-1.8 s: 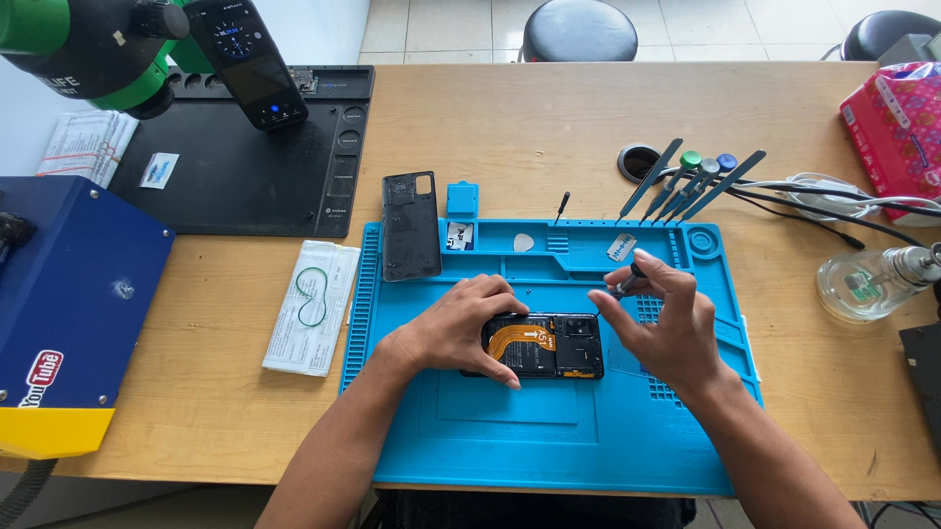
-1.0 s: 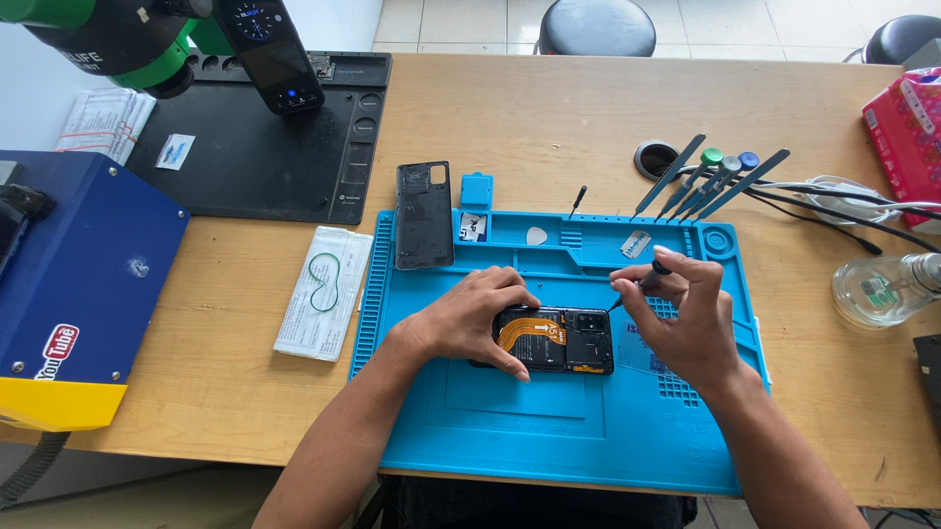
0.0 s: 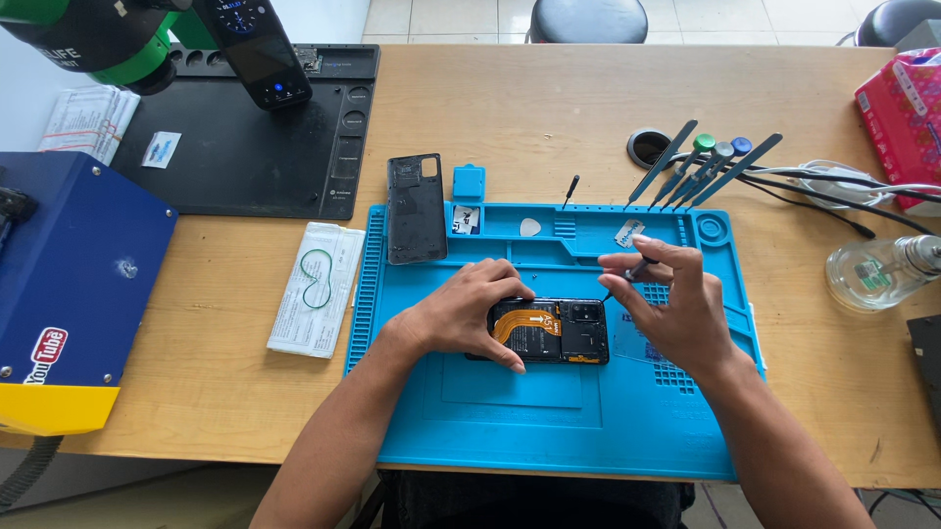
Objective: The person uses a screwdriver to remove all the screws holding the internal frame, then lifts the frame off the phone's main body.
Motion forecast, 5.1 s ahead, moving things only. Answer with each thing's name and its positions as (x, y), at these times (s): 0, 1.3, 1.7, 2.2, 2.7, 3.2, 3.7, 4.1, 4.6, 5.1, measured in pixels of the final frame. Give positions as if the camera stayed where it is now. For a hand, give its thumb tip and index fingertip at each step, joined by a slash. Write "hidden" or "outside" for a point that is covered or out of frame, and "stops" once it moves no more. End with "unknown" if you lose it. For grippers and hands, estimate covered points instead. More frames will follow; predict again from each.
right hand: (611, 280)/(641, 240) (613, 281)/(626, 231) (610, 285)/(621, 232) (612, 284)/(629, 228) (614, 282)/(633, 227) (611, 287)/(626, 231) (613, 287)/(626, 233) (612, 284)/(627, 233) (616, 284)/(630, 231) (619, 279)/(638, 223)

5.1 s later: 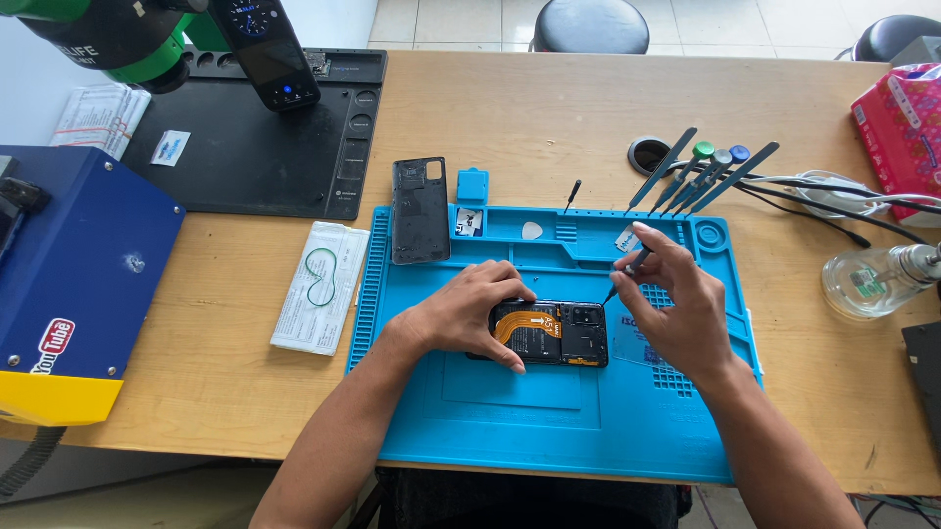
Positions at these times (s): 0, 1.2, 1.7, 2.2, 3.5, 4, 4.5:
right hand: (619, 281)/(639, 225) (612, 290)/(632, 230) (613, 291)/(629, 229) (618, 284)/(652, 224) (624, 286)/(646, 245) (619, 289)/(638, 247) (624, 294)/(642, 256)

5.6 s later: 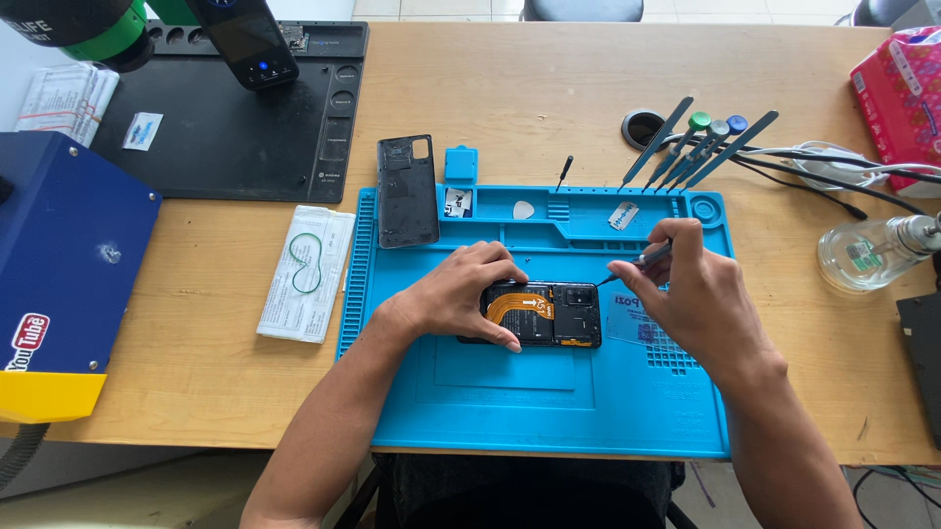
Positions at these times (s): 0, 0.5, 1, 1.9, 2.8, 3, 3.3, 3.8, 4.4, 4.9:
dark precision screwdriver: (637, 264) (637, 262) (642, 262) (637, 265) (642, 263) (642, 268) (640, 264) (647, 270) (639, 293) (636, 301)
right hand: (623, 271)/(652, 238) (623, 276)/(648, 241) (629, 276)/(655, 236) (627, 276)/(647, 245) (637, 278)/(655, 244) (637, 282)/(652, 247) (634, 278)/(651, 246) (636, 283)/(661, 251) (626, 306)/(644, 271) (618, 319)/(631, 282)

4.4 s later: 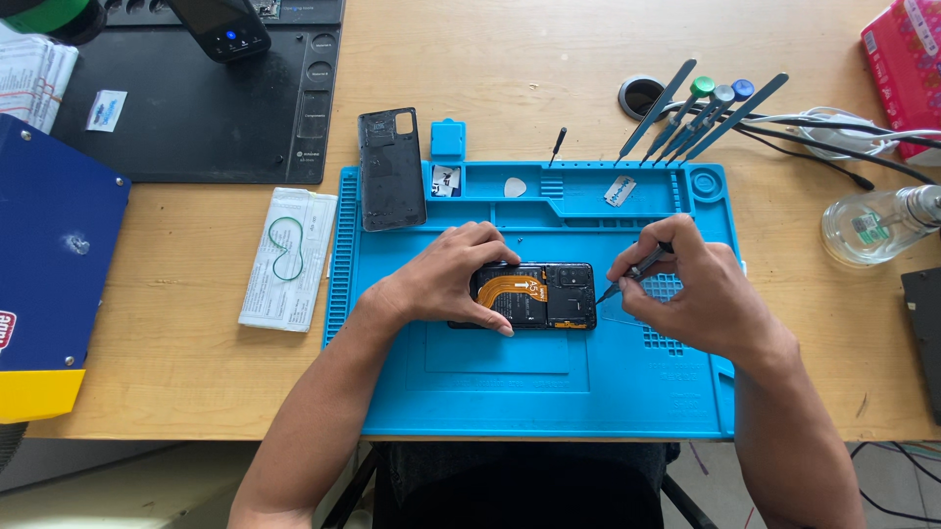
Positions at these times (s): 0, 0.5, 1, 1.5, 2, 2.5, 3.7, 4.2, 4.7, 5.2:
dark precision screwdriver: (634, 273) (631, 282) (629, 283) (623, 292) (626, 281) (624, 289) (626, 283) stops
right hand: (621, 288)/(640, 251) (612, 301)/(626, 262) (604, 296)/(633, 265) (610, 312)/(613, 279) (610, 300)/(621, 262) (614, 294)/(602, 267) (599, 295)/(617, 264) (601, 299)/(620, 259) (607, 310)/(613, 250) (610, 309)/(622, 246)

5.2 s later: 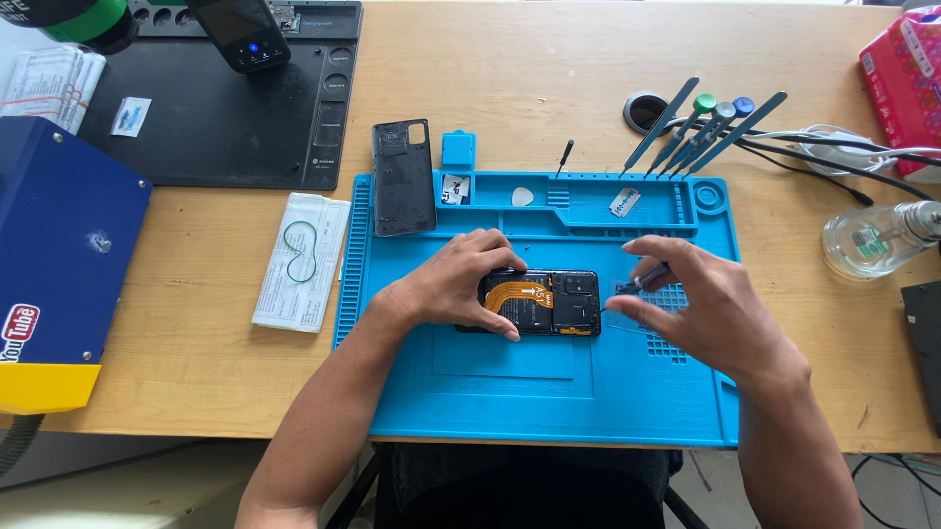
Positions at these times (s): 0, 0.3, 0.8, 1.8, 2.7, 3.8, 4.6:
right hand: (617, 314)/(628, 253) (632, 302)/(640, 263) (630, 304)/(640, 266) (617, 312)/(638, 278) (615, 307)/(645, 228) (614, 300)/(653, 242) (615, 296)/(654, 236)

